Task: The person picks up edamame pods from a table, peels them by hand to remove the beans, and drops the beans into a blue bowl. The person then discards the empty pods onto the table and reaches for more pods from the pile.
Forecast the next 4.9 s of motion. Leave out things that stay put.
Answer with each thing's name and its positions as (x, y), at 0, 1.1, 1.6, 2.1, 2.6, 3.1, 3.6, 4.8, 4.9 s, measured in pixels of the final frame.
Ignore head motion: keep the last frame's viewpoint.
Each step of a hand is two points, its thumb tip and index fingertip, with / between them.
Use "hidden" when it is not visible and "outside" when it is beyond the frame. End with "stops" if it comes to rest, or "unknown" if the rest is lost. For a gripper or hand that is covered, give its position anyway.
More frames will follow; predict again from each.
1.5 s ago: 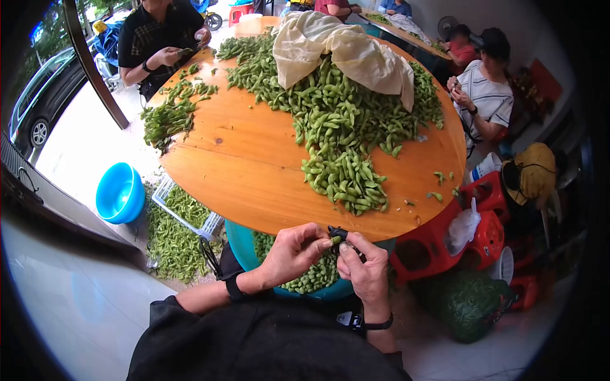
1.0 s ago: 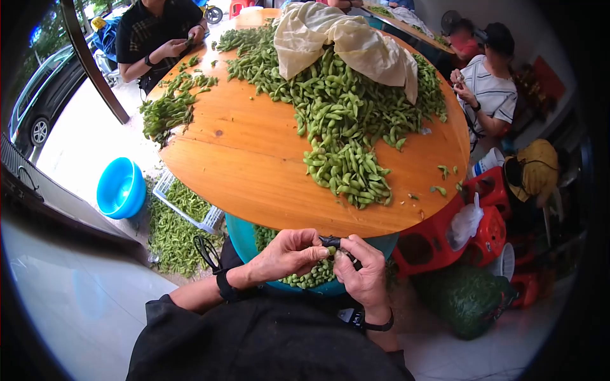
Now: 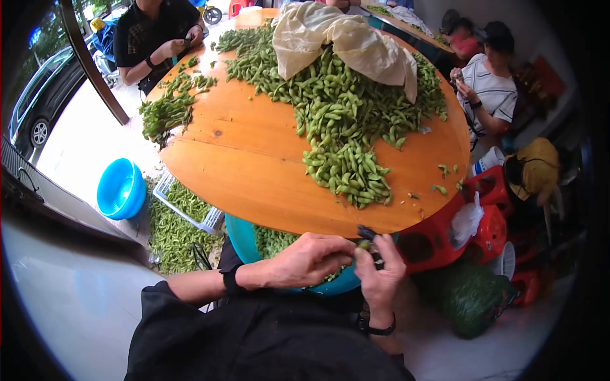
small black peeling tool: (367, 233) (348, 225) (343, 226) (342, 241) (345, 250) (339, 236) (388, 245) (334, 225) (334, 230)
green edamame pod: hidden (344, 232) (347, 230) (343, 251) (336, 245) (330, 236) (378, 246) hidden hidden
left hand: (346, 262)/(354, 254) (334, 234)/(332, 234) (333, 237)/(333, 232) (330, 246)/(336, 233) (336, 251)/(339, 236) (326, 241)/(346, 230) (329, 272)/(343, 250) (326, 236)/(321, 234) (323, 240)/(318, 233)
right hand: (357, 251)/(365, 242) (352, 239)/(345, 225) (349, 241)/(341, 224) (353, 251)/(346, 241) (342, 256)/(340, 245) (336, 247)/(338, 235) (387, 254)/(385, 245) (340, 235)/(332, 222) (342, 237)/(334, 225)

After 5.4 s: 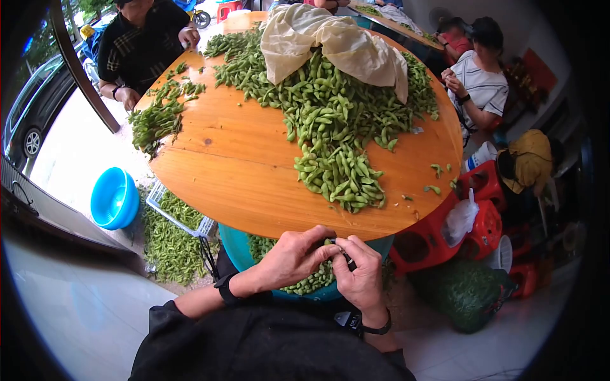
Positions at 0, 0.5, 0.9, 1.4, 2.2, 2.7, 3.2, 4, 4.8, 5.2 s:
small black peeling tool: (338, 247) (335, 241) (336, 238) (338, 235) (412, 255) (353, 220) (332, 224) (330, 243) (331, 243) (426, 259)
green edamame pod: hidden hidden hidden hidden hidden (334, 210) (331, 231) (328, 250) (323, 250) (415, 260)
left hand: (331, 248)/(332, 237) (321, 238)/(339, 233) (322, 244)/(343, 241) (324, 247)/(340, 232) (339, 192)/(334, 190) (330, 212)/(328, 214) (321, 234)/(316, 230) (330, 258)/(320, 261) (319, 256)/(324, 256) (333, 233)/(335, 225)
right hand: (336, 253)/(335, 242) (333, 251)/(334, 240) (331, 251)/(335, 238) (338, 248)/(341, 238) (413, 257)/(417, 245) (355, 235)/(350, 222) (337, 241)/(330, 231) (335, 256)/(334, 247) (334, 256)/(336, 248) (429, 268)/(433, 255)

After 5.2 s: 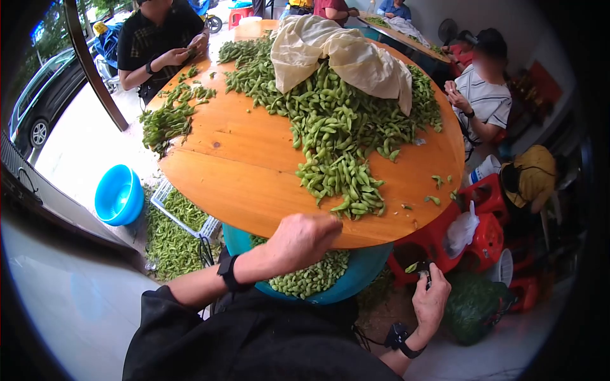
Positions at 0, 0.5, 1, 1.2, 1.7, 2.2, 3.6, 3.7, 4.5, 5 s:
small black peeling tool: (423, 267) (370, 234) (338, 246) (337, 255) (329, 256) (384, 261) (387, 267) (380, 267) (331, 230) (332, 243)
green edamame pod: hidden (347, 227) (335, 253) (335, 265) (331, 265) (374, 260) hidden hidden hidden hidden
green edamame pod: hidden hidden hidden hidden hidden hidden hidden hidden (333, 234) (332, 249)
left hand: (332, 237)/(334, 230) (344, 232)/(341, 225) (330, 256)/(327, 255) (327, 264)/(326, 264) (328, 265)/(319, 272) (323, 274)/(337, 265) (299, 197)/(308, 187) (300, 192)/(306, 182) (322, 241)/(322, 235) (323, 253)/(318, 239)
right hand: (425, 276)/(430, 264) (370, 250)/(368, 238) (343, 258)/(337, 245) (346, 266)/(343, 259) (334, 269)/(334, 260) (382, 269)/(384, 259) (389, 275)/(389, 266) (380, 271)/(380, 263) (335, 246)/(329, 232) (342, 250)/(335, 241)

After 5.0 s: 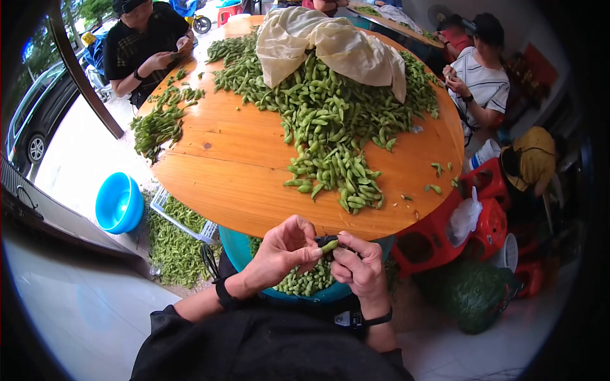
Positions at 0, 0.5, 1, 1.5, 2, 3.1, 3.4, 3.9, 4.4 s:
small black peeling tool: (328, 240) (330, 251) (331, 248) (329, 239) (340, 235) (341, 237) (337, 233) (327, 230) (428, 262)
green edamame pod: (329, 247) (322, 252) (325, 250) (317, 238) (330, 238) (327, 233) (323, 237) (320, 244) (423, 244)
left hand: (319, 251)/(313, 237) (327, 257)/(325, 248) (319, 255)/(332, 241) (313, 239)/(334, 235) (324, 232)/(330, 240) (315, 237)/(315, 252) (314, 236)/(318, 250) (314, 246)/(316, 253) (303, 271)/(317, 260)
right hand: (339, 247)/(331, 239) (328, 264)/(327, 253) (334, 259)/(334, 250) (324, 251)/(325, 239) (337, 247)/(335, 242) (332, 241)/(329, 233) (324, 252)/(337, 236) (324, 252)/(330, 231) (418, 257)/(426, 250)

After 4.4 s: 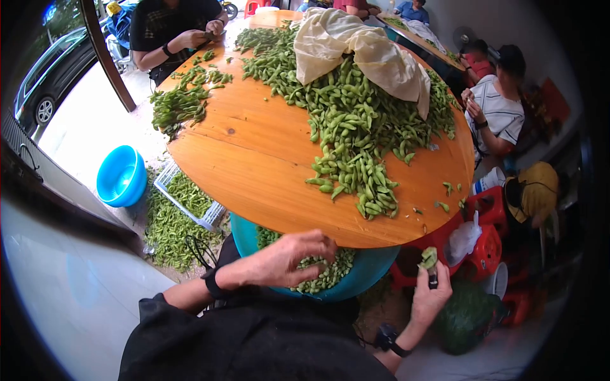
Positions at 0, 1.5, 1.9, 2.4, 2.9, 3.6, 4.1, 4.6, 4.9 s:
small black peeling tool: (432, 274) (344, 247) (340, 236) (341, 242) (346, 252) (352, 239) stops
green edamame pod: hidden (341, 256) (339, 243) (342, 249) (340, 251) (343, 242) (345, 243) stops
left hand: (318, 269)/(333, 260) (330, 257)/(331, 261) (331, 245)/(331, 251) (338, 254)/(333, 254) (334, 252)/(341, 244) (341, 245)/(351, 244) (340, 244)/(354, 244) (340, 240)/(354, 241) (336, 238)/(347, 243)
right hand: (423, 269)/(431, 263) (356, 257)/(346, 249) (344, 256)/(339, 240) (343, 257)/(343, 248) (344, 261)/(344, 252) (350, 253)/(352, 242) (353, 249)/(357, 242) (353, 250)/(357, 242) (358, 247)/(351, 239)

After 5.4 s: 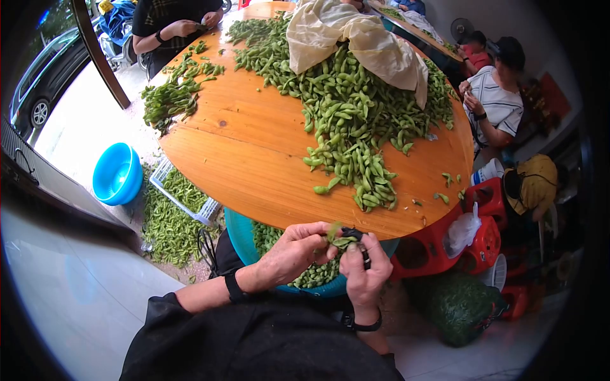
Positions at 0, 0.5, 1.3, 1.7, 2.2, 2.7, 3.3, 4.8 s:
small black peeling tool: (353, 234) (438, 271) (345, 234) (345, 239) (345, 237) (341, 241) (339, 242) (361, 213)
green edamame pod: (325, 188) (331, 208) (341, 242) (343, 247) (340, 246) (335, 247) (328, 240) hidden
green edamame pod: hidden (334, 183) (334, 183) (334, 183) (334, 183) (334, 183) (334, 183) (342, 212)
left hand: (326, 236)/(342, 232) (315, 198)/(321, 186) (336, 247)/(332, 245) (340, 249)/(334, 242) (333, 240)/(336, 251) (335, 253)/(330, 242) (326, 239)/(336, 234) (339, 211)/(336, 218)
right hand: (349, 248)/(352, 241) (437, 271)/(441, 263) (350, 247)/(343, 233) (352, 251)/(347, 243) (346, 251)/(345, 244) (343, 255)/(344, 246) (336, 257)/(339, 247) (361, 230)/(358, 216)

